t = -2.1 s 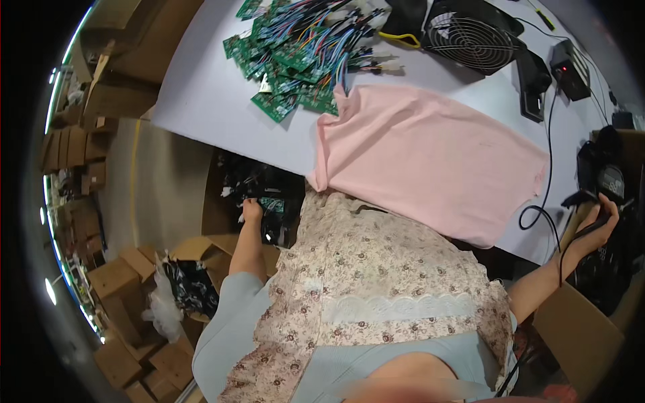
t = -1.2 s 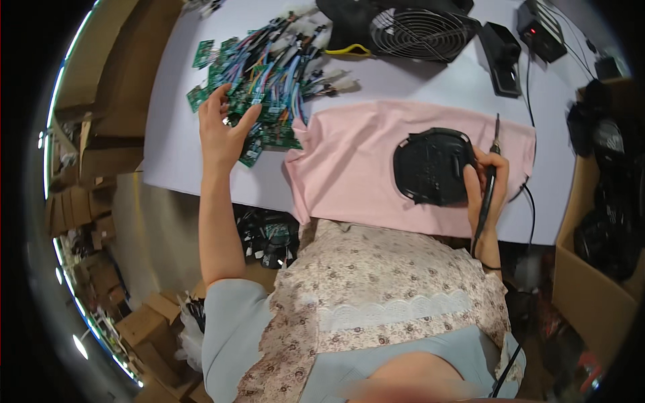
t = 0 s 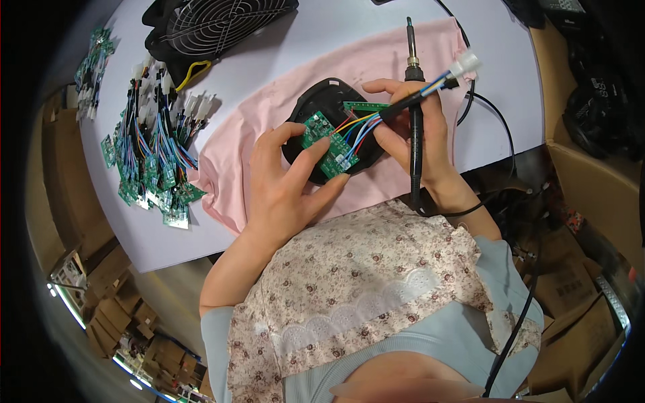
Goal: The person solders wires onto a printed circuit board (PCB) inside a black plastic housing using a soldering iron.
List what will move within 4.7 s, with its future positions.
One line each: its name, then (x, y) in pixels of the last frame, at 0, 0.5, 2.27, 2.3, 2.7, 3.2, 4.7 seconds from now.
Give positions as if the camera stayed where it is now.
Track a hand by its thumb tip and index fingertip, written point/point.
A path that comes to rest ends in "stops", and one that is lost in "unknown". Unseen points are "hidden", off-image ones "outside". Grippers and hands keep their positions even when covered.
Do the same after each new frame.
black soldering iron: (415, 109) (410, 110) (384, 146) (386, 146) (392, 144) (421, 115) (439, 170)
black plastic housing: (335, 129) (333, 129) (334, 121) (334, 120) (336, 119) (340, 120) (347, 120)
green circuit board with colored wires: (329, 145) (328, 141) (331, 129) (332, 129) (331, 130) (332, 129) (341, 129)
left hand: (333, 178)/(324, 141) (333, 174)/(324, 140) (333, 161)/(328, 131) (332, 161)/(329, 130) (331, 179)/(347, 149) (336, 185)/(347, 151) (333, 179)/(350, 154)
right hand: (377, 125)/(396, 102) (367, 127)/(375, 95) (381, 167)/(371, 160) (382, 169)/(373, 162) (385, 165)/(377, 159) (470, 150)/(432, 95) (429, 159)/(445, 160)

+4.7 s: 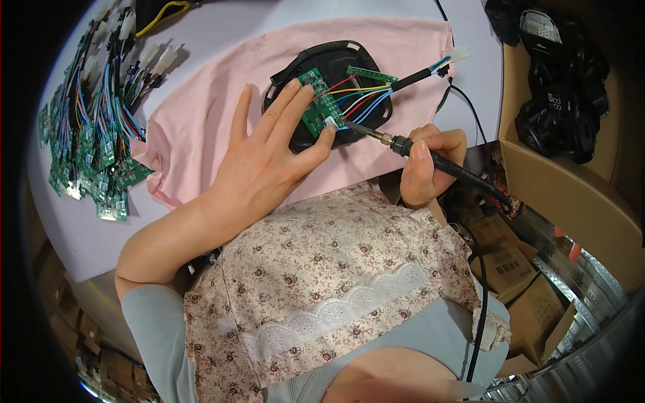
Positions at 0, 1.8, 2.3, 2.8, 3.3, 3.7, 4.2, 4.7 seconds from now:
black soldering iron: (423, 154) (421, 149) (421, 148) (412, 135) (402, 134) stops
right hand: (415, 143)/(428, 145) (412, 138)/(425, 141) (413, 137)/(426, 142) (404, 125)/(417, 128) (388, 120)/(405, 124) stops

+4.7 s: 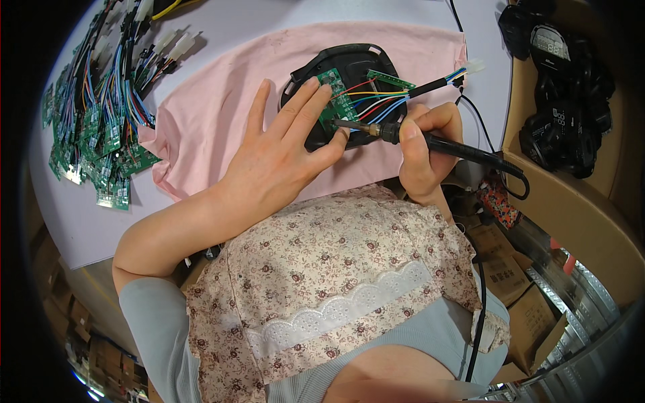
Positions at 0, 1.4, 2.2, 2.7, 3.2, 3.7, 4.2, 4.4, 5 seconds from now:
black soldering iron: (415, 138) (438, 42) (428, 44) (429, 42) (429, 42) (427, 43) (510, 73) (501, 97) (475, 175)
black plastic housing: (345, 97) (345, 95) (346, 96) (347, 96) (346, 95) (345, 97) (347, 93) (346, 91) (335, 88)
green circuit board with colored wires: (337, 102) (336, 102) (337, 104) (337, 103) (337, 103) (337, 104) (336, 102) (334, 100) (345, 120)
left hand: (318, 156)/(340, 134) (316, 152)/(343, 132) (314, 154)/(342, 133) (315, 155)/(342, 133) (316, 158)/(343, 133) (316, 157)/(343, 132) (318, 157)/(343, 132) (315, 156)/(341, 129) (326, 169)/(351, 117)
right hand: (403, 124)/(418, 130) (422, 34)/(434, 37) (404, 41)/(421, 44) (407, 39)/(421, 43) (405, 39)/(420, 42) (405, 40)/(419, 42) (515, 74)/(512, 59) (499, 86)/(500, 68) (462, 168)/(473, 122)

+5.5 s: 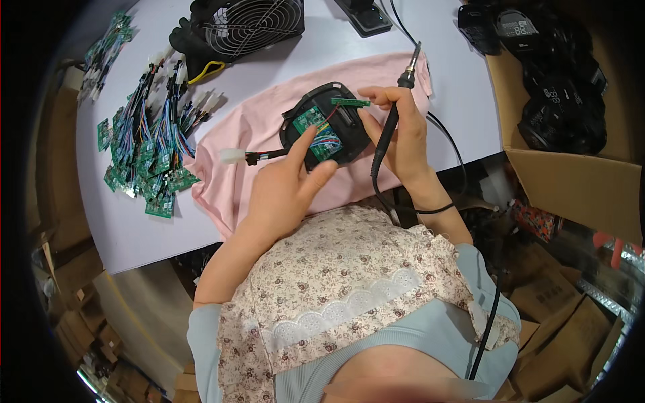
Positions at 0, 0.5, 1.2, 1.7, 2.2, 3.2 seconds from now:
black soldering iron: (393, 116) (386, 115) (387, 119) (386, 121) (387, 122) (437, 88)
left hand: (328, 167)/(313, 134) (319, 136)/(308, 97) (318, 132)/(319, 121) (324, 146)/(328, 132) (336, 149)/(340, 132) (336, 143)/(340, 128)
right hand: (362, 114)/(375, 99) (348, 127)/(363, 118) (348, 130)/(368, 113) (348, 134)/(360, 110) (353, 131)/(363, 114) (453, 87)/(419, 75)

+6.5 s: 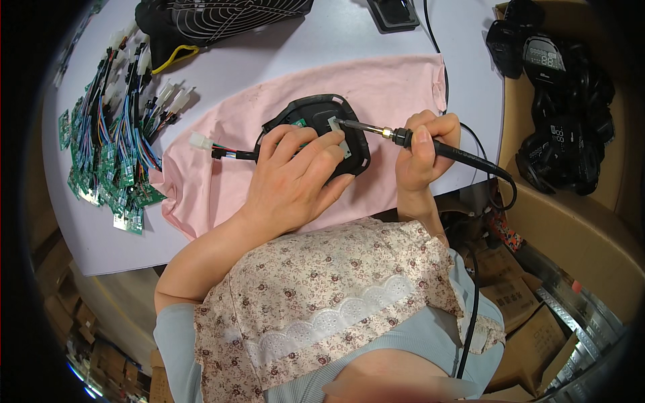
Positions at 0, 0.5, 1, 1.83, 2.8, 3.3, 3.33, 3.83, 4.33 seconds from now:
black soldering iron: (423, 143) (424, 142) (424, 141) (427, 180) stops
black plastic housing: (316, 136) hidden hidden (306, 133) stops
green circuit board with colored wires: (300, 131) hidden hidden (288, 126) stops

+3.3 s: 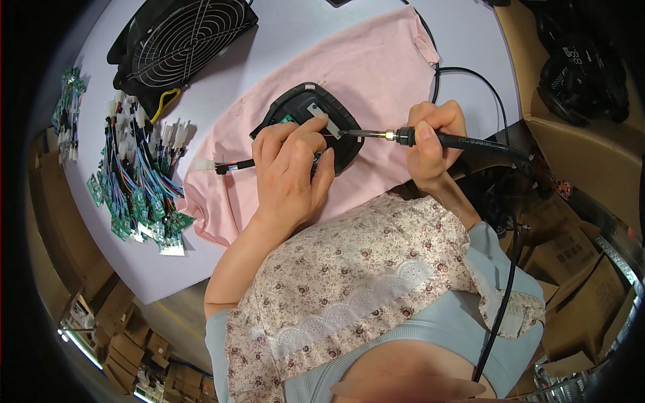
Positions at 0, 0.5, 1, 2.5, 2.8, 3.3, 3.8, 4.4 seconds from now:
black soldering iron: (426, 138) (427, 136) (430, 135) outside (465, 35) (427, 78) (409, 49) (367, 100)
black plastic housing: (310, 127) (311, 126) (308, 124) (236, 267) (267, 242) hidden hidden hidden
green circuit board with colored wires: (290, 124) (291, 123) (289, 121) (237, 266) (269, 242) hidden hidden hidden
black plastic housing: hidden hidden hidden outside (399, 55) (340, 108) (345, 55) (320, 149)
pink cloth: (312, 129) (312, 129) (312, 129) (312, 129) (312, 129) (292, 151) (298, 145) (296, 149)
green circuit board with colored wires: hidden hidden hidden hidden hidden hidden (88, 215) (94, 192)
left hand: (323, 153)/(321, 144) (321, 152)/(321, 143) (322, 155)/(319, 142) (222, 282)/(222, 282) (217, 269)/(214, 271) (145, 247)/(135, 245) (135, 184)/(124, 177) (111, 172)/(93, 166)
right hand: (420, 125)/(428, 128) (419, 123)/(427, 128) (425, 122)/(433, 125) outside (414, 11)/outside (377, 77)/(393, 54) (382, 51)/(395, 39) (342, 116)/(357, 98)

